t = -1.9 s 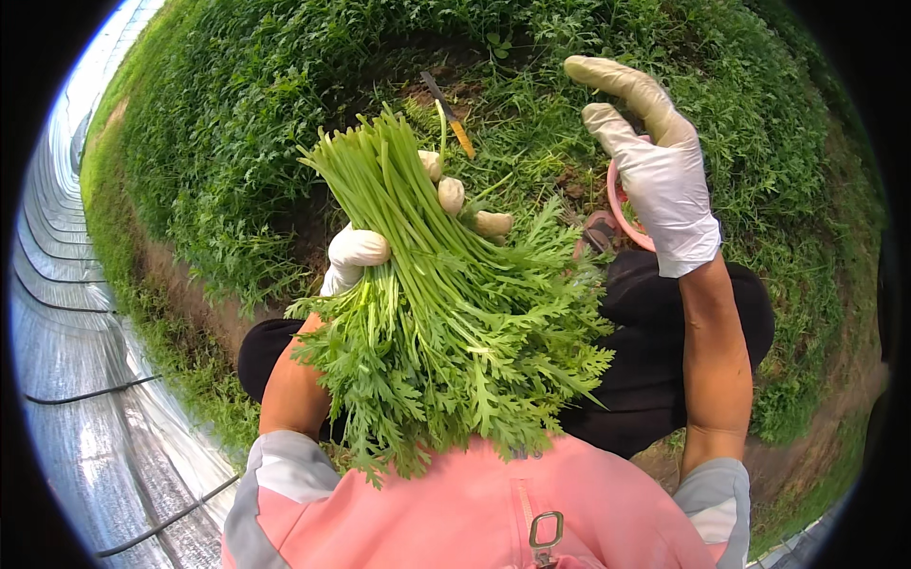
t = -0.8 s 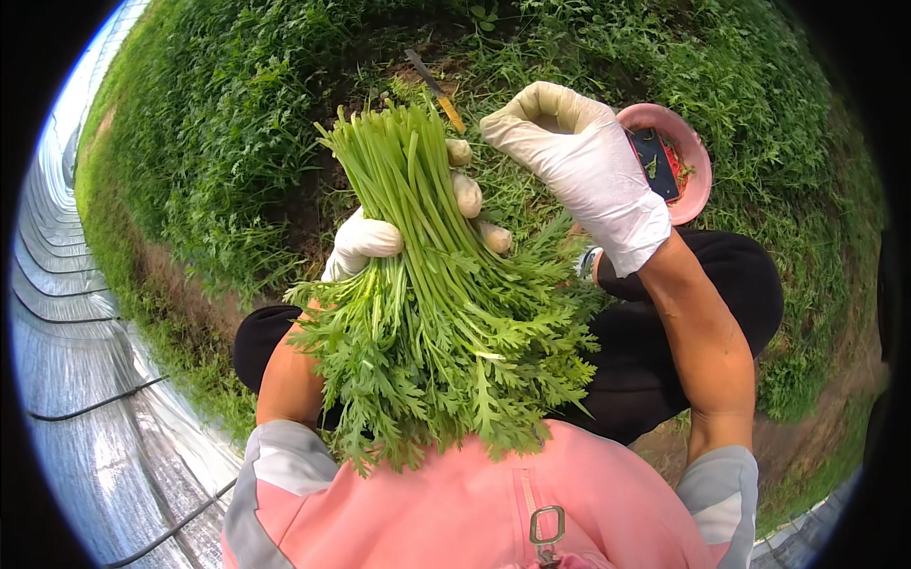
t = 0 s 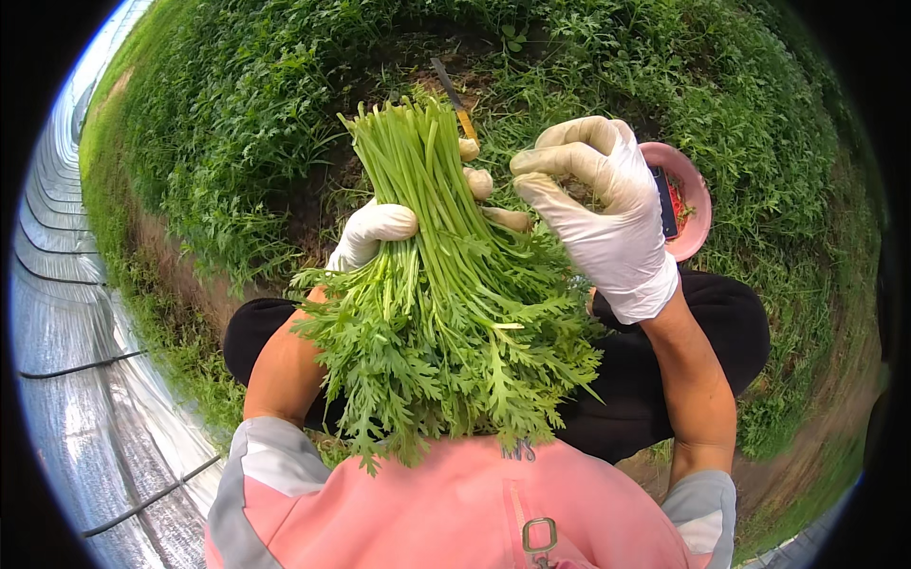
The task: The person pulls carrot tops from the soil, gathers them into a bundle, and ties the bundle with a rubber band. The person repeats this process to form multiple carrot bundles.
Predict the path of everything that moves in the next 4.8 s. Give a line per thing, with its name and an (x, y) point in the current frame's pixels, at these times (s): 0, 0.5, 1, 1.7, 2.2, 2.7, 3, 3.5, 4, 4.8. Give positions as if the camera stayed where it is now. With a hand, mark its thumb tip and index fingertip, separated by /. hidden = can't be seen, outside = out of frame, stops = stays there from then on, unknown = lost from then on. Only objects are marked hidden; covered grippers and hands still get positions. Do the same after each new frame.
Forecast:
bunch of leafy green stems: (441, 270) (446, 274) (454, 256) (495, 250) (487, 258) (483, 305) (481, 315) (481, 314) (482, 303) (487, 263)
left hand: (409, 218)/(467, 144) (449, 223)/(476, 164) (478, 219)/(483, 165) (444, 127)/(504, 134) (520, 235)/(509, 189) (515, 273)/(538, 248) (495, 280)/(548, 251) (511, 280)/(546, 258) (515, 255)/(530, 220) (531, 251)/(487, 175)
right hand: (528, 194)/(532, 173) (488, 237)/(496, 236) (512, 208)/(524, 122) (452, 205)/(460, 164) (440, 221)/(445, 184) (460, 216)/(459, 107) (467, 239)/(456, 161) (470, 246)/(459, 153) (517, 141)/(522, 71) (454, 261)/(465, 174)

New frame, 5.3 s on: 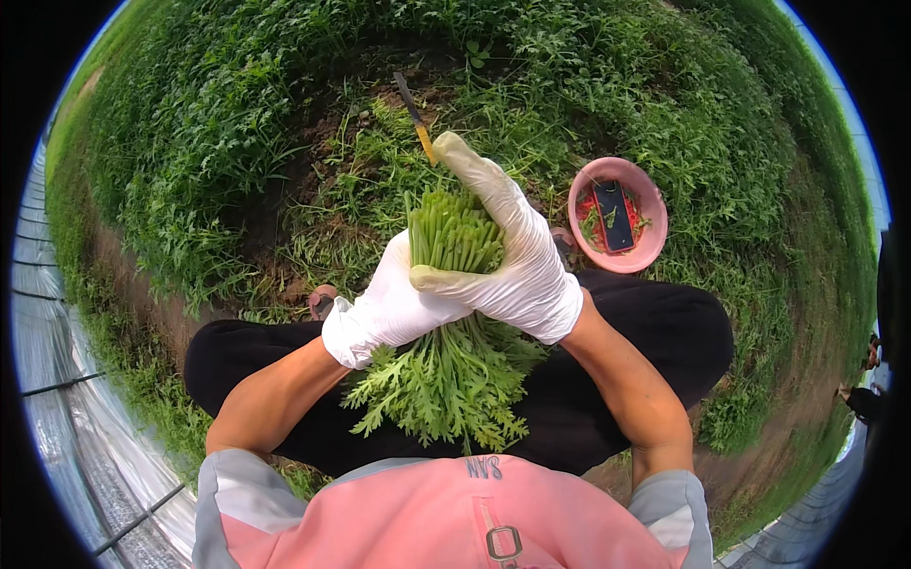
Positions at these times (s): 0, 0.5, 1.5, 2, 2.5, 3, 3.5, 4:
bunch of leafy green stems: (453, 306) (413, 320) (430, 289) (468, 326) (437, 335) (379, 334) (399, 301) (422, 298)
left hand: (485, 290)/(483, 232) (426, 282)/(431, 242) (431, 255)/(422, 221) (498, 292)/(491, 227) (458, 285)/(488, 217) (370, 286)/(402, 199) (390, 260)/(393, 220) (421, 259)/(425, 203)
right hand: (420, 279)/(452, 143) (702, 142)/(695, 102) (613, 209)/(610, 208) (653, 210)/(650, 207) (555, 191)/(542, 186) (621, 181)/(617, 181) (592, 218)/(591, 213) (616, 212)/(615, 211)

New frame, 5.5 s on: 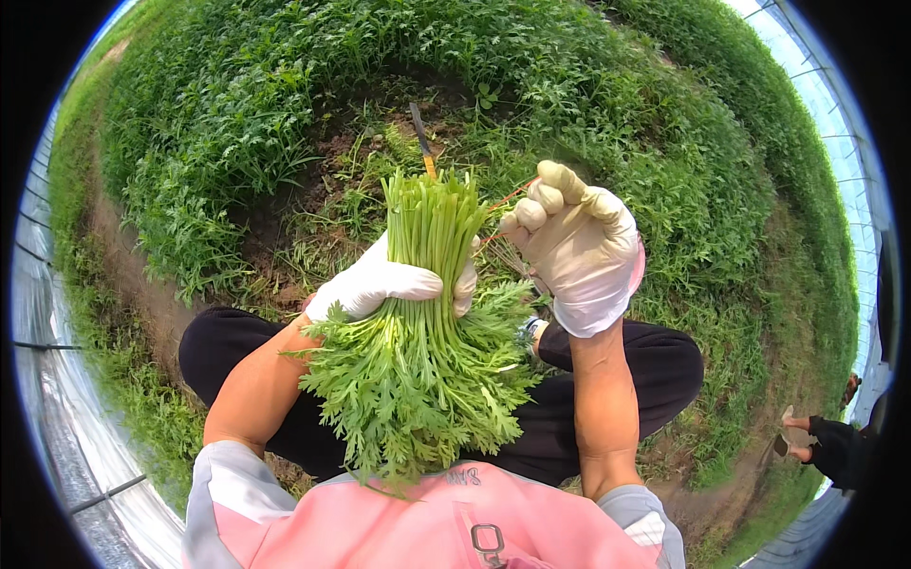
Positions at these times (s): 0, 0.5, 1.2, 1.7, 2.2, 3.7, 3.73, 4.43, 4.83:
bunch of leafy green stems: (424, 316) (427, 342) (428, 301) (451, 281) (416, 323) (430, 303) (428, 303) (372, 310) (357, 299)
red rubber band: (501, 213) (475, 284) (455, 246) (465, 214) (505, 284) (430, 271) (426, 272) (352, 286) (338, 281)
left hand: (442, 288)/(477, 243) (473, 342)/(491, 289) (464, 263)/(462, 244) (473, 237)/(460, 206) (456, 338)/(467, 299) (455, 250)/(462, 235) (454, 261)/(457, 243) (385, 293)/(375, 254) (364, 287)/(360, 253)
right hand: (590, 196)/(555, 166) (468, 339)/(463, 203) (575, 276)/(557, 326) (593, 210)/(578, 175) (476, 317)/(493, 246) (411, 288)/(419, 236) (408, 292)/(415, 239) (477, 227)/(481, 228) (441, 182)/(449, 183)

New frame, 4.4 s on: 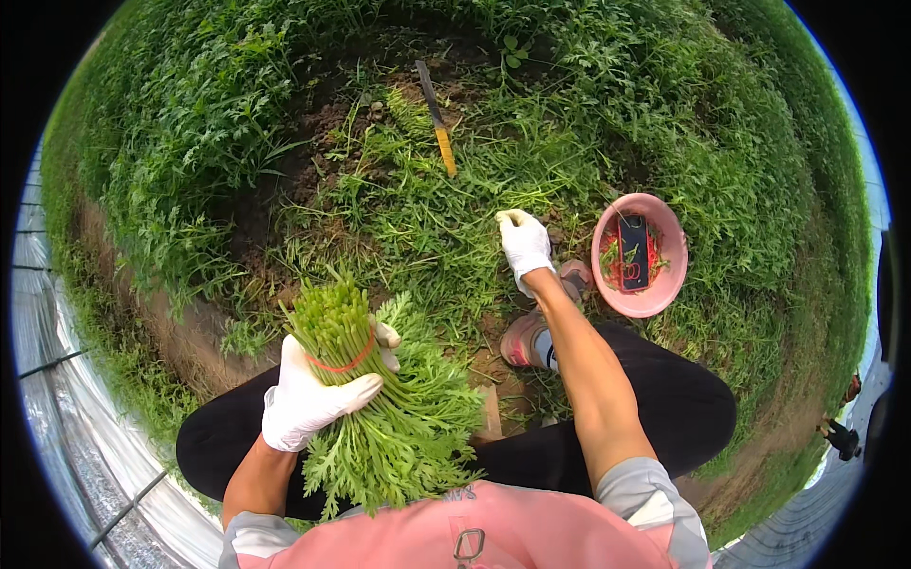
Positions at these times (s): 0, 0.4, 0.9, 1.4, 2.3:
bunch of leafy green stems: (370, 398) (350, 375) (399, 387) (386, 384) (391, 463)
knife with yellow handle: (437, 119) (445, 120) (474, 311) (451, 222) (424, 516)
red rubber band: (342, 367) (325, 348) (370, 321) (363, 316) (384, 403)
left hand: (384, 382)/(369, 309) (358, 361)/(351, 298) (409, 349)/(407, 283) (398, 348)/(400, 278) (404, 468)/(458, 378)
right hand: (500, 216)/(504, 215) (456, 156)/(466, 156) (473, 343)/(474, 341) (474, 254)/(480, 213) (505, 347)/(507, 346)

